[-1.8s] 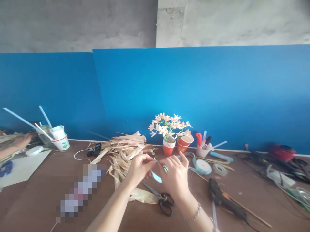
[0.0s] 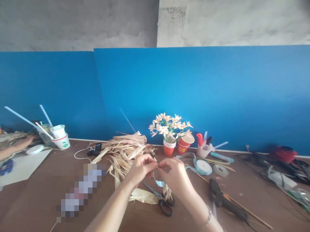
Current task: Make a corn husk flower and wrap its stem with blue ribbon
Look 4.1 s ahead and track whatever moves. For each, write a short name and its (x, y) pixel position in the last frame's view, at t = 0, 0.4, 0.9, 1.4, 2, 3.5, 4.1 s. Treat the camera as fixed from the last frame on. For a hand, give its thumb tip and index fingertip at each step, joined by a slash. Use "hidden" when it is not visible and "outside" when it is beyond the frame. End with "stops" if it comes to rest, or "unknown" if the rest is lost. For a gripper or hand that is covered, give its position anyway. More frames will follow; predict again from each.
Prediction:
corn husk flower on wire stem: (165, 186) (167, 170) (166, 185) (160, 177) (164, 169) (162, 183) (164, 181)
light blue ribbon strip: (158, 182) (157, 175) (156, 172) (155, 170) (155, 170) (155, 182) (156, 182)
right hand: (159, 168)/(158, 169) (162, 163)/(159, 167) (159, 169)/(159, 178) (159, 167)/(158, 169) (161, 167)/(159, 171) (160, 159)/(161, 160) (160, 165)/(161, 165)

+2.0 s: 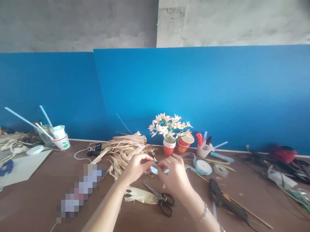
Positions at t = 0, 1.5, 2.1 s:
corn husk flower on wire stem: (164, 169) (162, 183) (164, 181)
light blue ribbon strip: (155, 170) (155, 183) (156, 182)
right hand: (160, 167)/(158, 171) (159, 159)/(160, 161) (159, 165)/(160, 165)

